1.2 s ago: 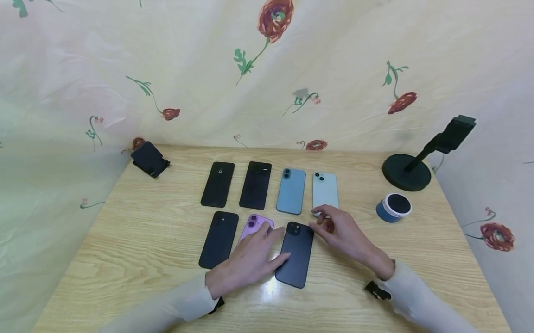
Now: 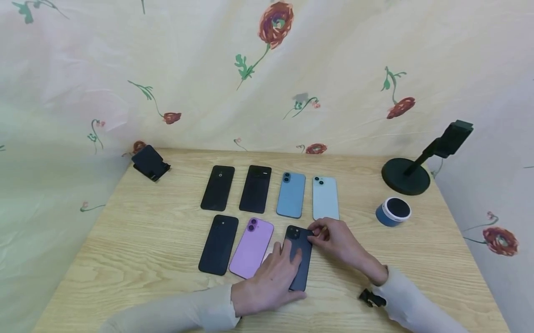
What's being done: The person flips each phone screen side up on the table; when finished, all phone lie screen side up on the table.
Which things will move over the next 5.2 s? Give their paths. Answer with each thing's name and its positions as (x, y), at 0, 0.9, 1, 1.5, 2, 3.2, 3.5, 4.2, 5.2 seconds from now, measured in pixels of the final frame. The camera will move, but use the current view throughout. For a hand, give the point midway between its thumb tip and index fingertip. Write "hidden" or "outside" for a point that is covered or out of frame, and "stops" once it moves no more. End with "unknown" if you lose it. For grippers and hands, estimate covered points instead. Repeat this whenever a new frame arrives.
left hand: (313, 273) (313, 271) (313, 270) (313, 263) (310, 259) (299, 256) (299, 257) (300, 258) (274, 257)
right hand: (318, 235) (319, 233) (320, 232) (319, 228) (312, 236) (317, 235) (319, 235) (320, 235) (299, 227)

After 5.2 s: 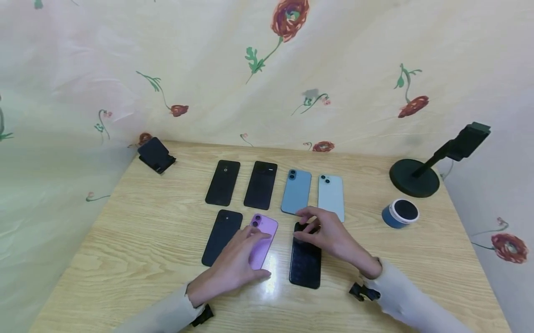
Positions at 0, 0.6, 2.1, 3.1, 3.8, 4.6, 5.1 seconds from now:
left hand: (279, 255) (270, 262) (277, 260) (278, 261) (281, 261) (278, 249) (277, 247)
right hand: (305, 225) (286, 223) (280, 224) (280, 227) (284, 223) (285, 216) (282, 221)

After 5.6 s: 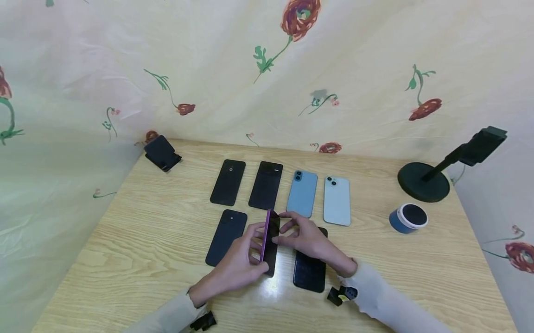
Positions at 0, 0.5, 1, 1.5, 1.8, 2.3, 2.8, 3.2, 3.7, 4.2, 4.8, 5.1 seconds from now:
left hand: (276, 243) (270, 238) (268, 239) (266, 242) (266, 243) (266, 244) (266, 244) (258, 239) (244, 239) (243, 248) stops
right hand: (285, 227) (286, 228) (288, 229) (288, 231) (289, 233) (289, 233) (287, 232) (270, 231) (257, 224) (251, 224) stops

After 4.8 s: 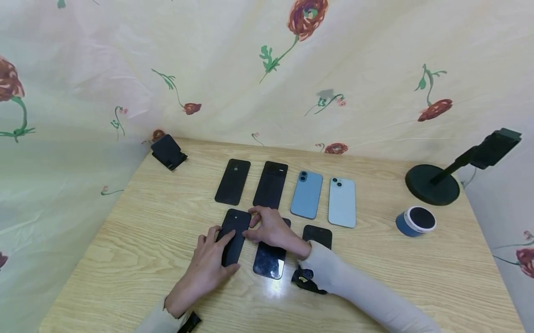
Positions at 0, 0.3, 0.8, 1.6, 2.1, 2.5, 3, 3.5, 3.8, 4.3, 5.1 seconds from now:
left hand: (246, 249) (246, 249) (245, 248) (243, 245) (242, 245) (243, 244) (238, 236) (231, 232) stops

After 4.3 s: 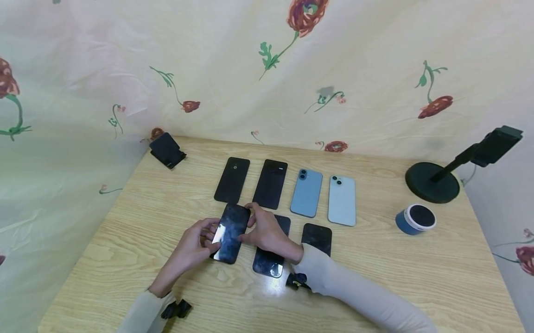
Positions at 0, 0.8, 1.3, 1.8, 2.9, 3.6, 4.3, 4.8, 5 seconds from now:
left hand: (228, 233) (230, 233) (232, 219) (234, 194) (246, 188) (246, 188) (245, 186) (243, 180) (244, 180)
right hand: (250, 222) (250, 221) (253, 212) (255, 191) (256, 166) (254, 166) (254, 165) (254, 156) (253, 157)

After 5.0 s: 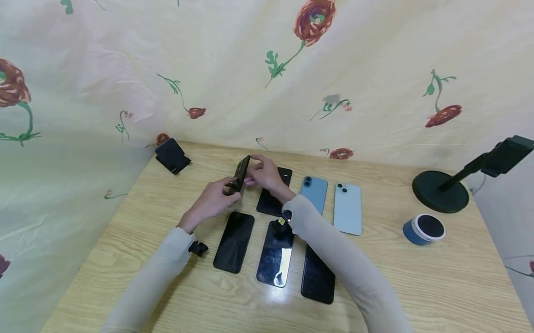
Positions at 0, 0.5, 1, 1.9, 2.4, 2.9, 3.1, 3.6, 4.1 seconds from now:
left hand: (248, 186) (244, 180) (235, 178) (234, 185) (236, 186) (237, 187) (237, 186) (243, 185) (262, 188)
right hand: (258, 163) (250, 178) (251, 181) (256, 184) (257, 184) (257, 184) (257, 184) (267, 179) (282, 177)

